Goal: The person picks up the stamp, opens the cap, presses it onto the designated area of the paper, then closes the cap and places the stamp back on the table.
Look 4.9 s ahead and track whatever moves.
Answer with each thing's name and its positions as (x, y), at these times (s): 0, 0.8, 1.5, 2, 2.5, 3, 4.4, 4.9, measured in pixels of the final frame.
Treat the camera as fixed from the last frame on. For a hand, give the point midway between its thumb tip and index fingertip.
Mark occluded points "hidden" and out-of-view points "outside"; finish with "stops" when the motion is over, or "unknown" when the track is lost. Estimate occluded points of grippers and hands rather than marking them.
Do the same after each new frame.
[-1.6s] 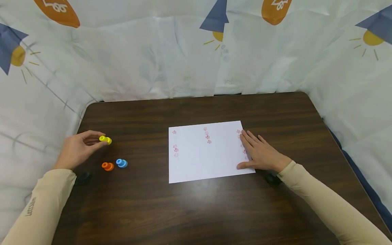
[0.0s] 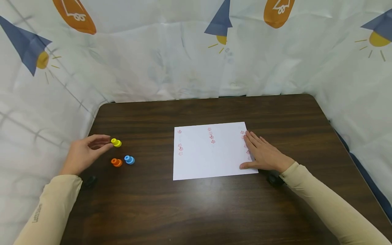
blue stamp: (129, 159) (129, 159) (128, 159) (128, 157) (129, 157) (129, 154) (144, 146) (151, 145)
blue stamp cap: (132, 161) (132, 161) (131, 161) (131, 159) (131, 159) (132, 156) (148, 149) (155, 148)
left hand: (102, 143) (118, 156) (120, 158) (120, 158) (121, 157) (123, 154) (138, 147) (145, 145)

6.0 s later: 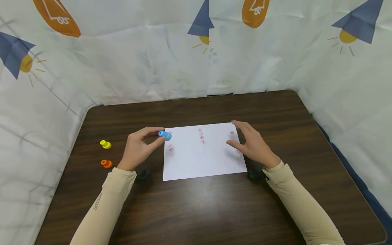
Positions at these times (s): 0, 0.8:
blue stamp: (164, 135) (185, 127)
blue stamp cap: (168, 137) (191, 129)
left hand: (157, 135) (178, 126)
right hand: (225, 133) (216, 123)

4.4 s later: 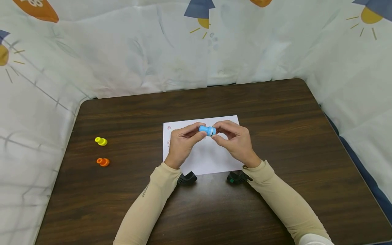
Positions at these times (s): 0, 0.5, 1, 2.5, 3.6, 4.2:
blue stamp: (206, 130) (206, 130) (206, 129) (206, 132) (205, 142) (204, 146)
blue stamp cap: (214, 131) (214, 131) (214, 130) (224, 124) (228, 121) (232, 119)
left hand: (200, 130) (200, 129) (200, 130) (199, 133) (199, 141) (198, 147)
right hand: (207, 133) (207, 133) (207, 133) (219, 126) (223, 123) (227, 120)

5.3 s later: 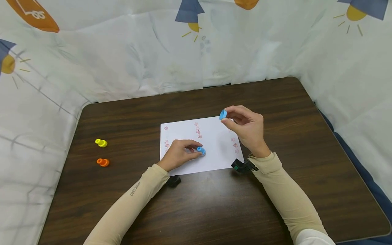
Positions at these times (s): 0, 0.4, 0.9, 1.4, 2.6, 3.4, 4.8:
blue stamp: (202, 150) (202, 151) (202, 152) (202, 152) (202, 151) (201, 151) (190, 136)
blue stamp cap: (223, 115) (222, 116) (221, 116) (221, 116) (219, 117) (221, 115) (210, 122)
left hand: (196, 152) (197, 153) (197, 153) (198, 154) (196, 154) (196, 153) (184, 137)
right hand: (218, 116) (218, 117) (217, 117) (216, 118) (214, 119) (218, 117) (206, 123)

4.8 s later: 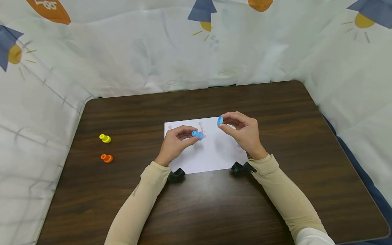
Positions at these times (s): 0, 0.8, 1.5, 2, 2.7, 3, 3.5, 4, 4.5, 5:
blue stamp: (197, 135) (189, 131) (187, 129) (188, 130) (190, 131) (191, 131) (192, 131) (192, 131) (192, 131) (190, 135)
blue stamp cap: (220, 121) (204, 126) (196, 130) (197, 132) (197, 132) (197, 132) (198, 132) (198, 132) (198, 133) (197, 137)
left hand: (191, 135) (184, 131) (181, 129) (183, 130) (184, 131) (185, 131) (186, 132) (186, 132) (186, 132) (184, 136)
right hand: (216, 122) (200, 128) (191, 132) (191, 134) (191, 134) (192, 135) (192, 134) (193, 134) (192, 135) (193, 139)

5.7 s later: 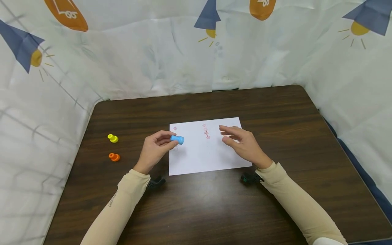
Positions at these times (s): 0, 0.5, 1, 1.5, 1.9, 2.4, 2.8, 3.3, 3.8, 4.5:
blue stamp: (176, 139) (159, 137) (140, 131) (126, 127) (125, 129) (125, 132) stops
blue stamp cap: (182, 140) (164, 138) (145, 132) (131, 128) (129, 131) (129, 134) stops
left hand: (170, 140) (151, 138) (133, 132) (119, 129) (118, 130) (118, 133) (118, 135) (118, 135) (112, 133) (105, 140)
right hand: (215, 134) (228, 134) (233, 140) unknown

